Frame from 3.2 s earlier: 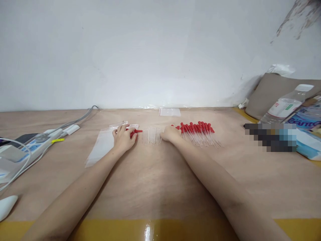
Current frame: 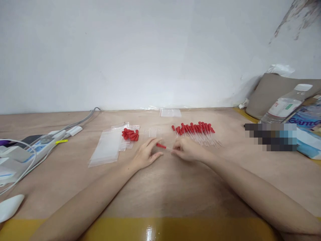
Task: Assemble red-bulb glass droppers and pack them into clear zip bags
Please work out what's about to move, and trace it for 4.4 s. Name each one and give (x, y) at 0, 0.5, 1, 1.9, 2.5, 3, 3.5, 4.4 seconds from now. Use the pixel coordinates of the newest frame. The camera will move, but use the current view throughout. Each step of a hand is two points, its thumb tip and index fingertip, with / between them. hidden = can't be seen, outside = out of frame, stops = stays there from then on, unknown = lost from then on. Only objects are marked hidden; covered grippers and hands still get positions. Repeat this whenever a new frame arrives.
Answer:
red rubber bulb: hidden hidden hidden (146, 125) (157, 147) (158, 148) (159, 151) (178, 132)
clear glass dropper tube: hidden hidden hidden (164, 129) (170, 147) (169, 150) (170, 151) (186, 137)
left hand: (161, 152)/(162, 140) (157, 150)/(158, 140) (151, 140)/(149, 137) (149, 125)/(147, 125) (161, 149)/(158, 145) (161, 150)/(163, 149) (162, 152)/(164, 153) (161, 152)/(163, 145)
right hand: (172, 150)/(176, 154) (175, 134)/(177, 137) (168, 134)/(172, 137) (164, 133)/(165, 136) (174, 149)/(170, 148) (173, 151)/(168, 150) (173, 150)/(168, 150) (181, 136)/(183, 141)

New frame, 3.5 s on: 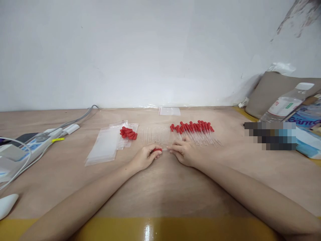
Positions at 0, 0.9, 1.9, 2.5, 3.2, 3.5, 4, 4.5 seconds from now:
red rubber bulb: (158, 150) (177, 131) hidden hidden hidden hidden hidden hidden
clear glass dropper tube: (169, 150) (185, 136) hidden hidden hidden hidden hidden hidden
red rubber bulb: hidden hidden hidden (128, 129) (159, 149) (159, 146) (161, 152) (162, 155)
clear glass dropper tube: hidden hidden hidden (169, 130) (171, 147) (171, 147) (171, 151) (171, 153)
left hand: (161, 151)/(163, 152) (160, 151)/(161, 144) (132, 131)/(131, 130) (130, 128)/(130, 129) (161, 148)/(162, 149) (162, 148)/(163, 147) (165, 153)/(167, 154) (166, 156)/(166, 156)
right hand: (172, 149)/(167, 149) (180, 135)/(182, 140) (167, 135)/(171, 135) (170, 132)/(172, 136) (177, 149)/(173, 148) (176, 150)/(172, 149) (176, 150)/(172, 151) (176, 153)/(177, 156)

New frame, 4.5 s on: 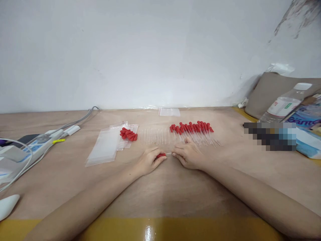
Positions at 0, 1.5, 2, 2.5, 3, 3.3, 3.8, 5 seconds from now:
clear glass dropper tube: hidden hidden hidden (176, 132) (173, 147) (172, 147) (172, 152) (174, 155)
left hand: (166, 157)/(165, 157) (160, 152)/(161, 153) (137, 134)/(133, 135) (133, 133)/(131, 134) (163, 148)/(166, 149) (163, 147)/(165, 147) (165, 153)/(167, 155) (163, 154)/(164, 145)
right hand: (176, 153)/(176, 157) (171, 131)/(176, 136) (169, 135)/(170, 135) (179, 134)/(180, 135) (177, 149)/(174, 149) (176, 149)/(173, 149) (176, 153)/(175, 155) (175, 154)/(177, 159)

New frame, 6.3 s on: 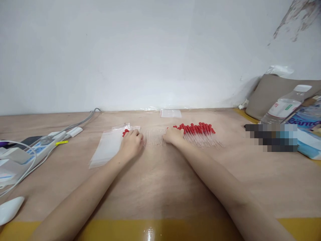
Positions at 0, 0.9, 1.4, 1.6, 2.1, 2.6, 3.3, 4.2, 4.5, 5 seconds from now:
red rubber bulb: hidden (166, 155) (166, 150) (166, 150) (166, 156) (166, 157) (175, 133) hidden hidden hidden
clear glass dropper tube: hidden (183, 147) (177, 151) (177, 152) (175, 156) (175, 157) (183, 138) hidden hidden hidden
red rubber bulb: hidden (140, 139) (140, 139) (140, 139) (140, 139) (140, 139) (140, 139) (140, 139) (140, 139) (149, 140)
stack of clear zip bags: (108, 147) (108, 147) (108, 147) (108, 147) (108, 147) (108, 147) (108, 147) (115, 145) (116, 146) (118, 150)
pile of red rubber bulbs: (126, 133) (126, 133) (126, 133) (126, 133) (126, 133) (126, 133) (126, 133) (140, 139) (141, 139) (138, 138)
left hand: (143, 140)/(142, 141) (164, 157)/(166, 156) (167, 151)/(168, 153) (168, 152)/(168, 152) (169, 157)/(171, 158) (170, 159)/(171, 159) (149, 134)/(148, 130) (142, 131)/(141, 139) (142, 131)/(142, 131) (154, 140)/(155, 140)
right hand: (166, 135)/(167, 136) (185, 148)/(180, 145) (182, 153)/(179, 152) (180, 155)/(177, 153) (180, 156)/(175, 157) (177, 156)/(176, 159) (179, 137)/(181, 143) (167, 135)/(170, 138) (167, 136)/(170, 137) (171, 133)/(172, 135)

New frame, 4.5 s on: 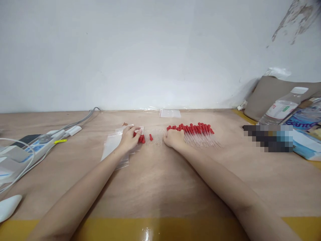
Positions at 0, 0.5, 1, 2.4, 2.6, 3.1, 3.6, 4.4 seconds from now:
red rubber bulb: (151, 137) (153, 138) (156, 140) (163, 153) (162, 155) (162, 155) (176, 125) hidden
clear glass dropper tube: hidden (168, 133) (179, 141) (173, 153) (171, 154) (170, 155) (180, 134) hidden
left hand: (141, 131)/(141, 131) (153, 140)/(154, 140) (154, 142)/(158, 138) (166, 154)/(167, 155) (166, 156)/(167, 156) (167, 156)/(168, 156) (152, 143)/(151, 139) (143, 138)/(142, 139)
right hand: (166, 135)/(169, 137) (170, 133)/(171, 135) (185, 143)/(179, 141) (175, 152)/(172, 152) (175, 154)/(171, 154) (171, 154)/(172, 159) (178, 131)/(182, 138) (165, 136)/(166, 136)

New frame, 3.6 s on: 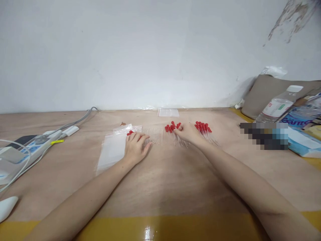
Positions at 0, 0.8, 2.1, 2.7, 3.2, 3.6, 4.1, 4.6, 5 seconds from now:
red rubber bulb: hidden hidden (159, 147) (160, 152) (159, 153) (160, 153) (174, 124) hidden hidden
clear glass dropper tube: hidden hidden (170, 147) (169, 152) (168, 152) (168, 153) (177, 133) hidden hidden
left hand: (150, 142)/(149, 138) (141, 138)/(140, 139) (161, 148)/(162, 148) (162, 153)/(164, 154) (163, 154)/(164, 155) (163, 154)/(164, 155) (156, 150)/(157, 148) (155, 147)/(153, 147) (142, 140)/(140, 139)
right hand: (176, 130)/(180, 137) (163, 135)/(165, 135) (175, 150)/(170, 148) (173, 153)/(170, 153) (170, 152)/(170, 156) (169, 153)/(170, 159) (176, 129)/(178, 134) (164, 132)/(168, 136) (159, 136)/(160, 135)

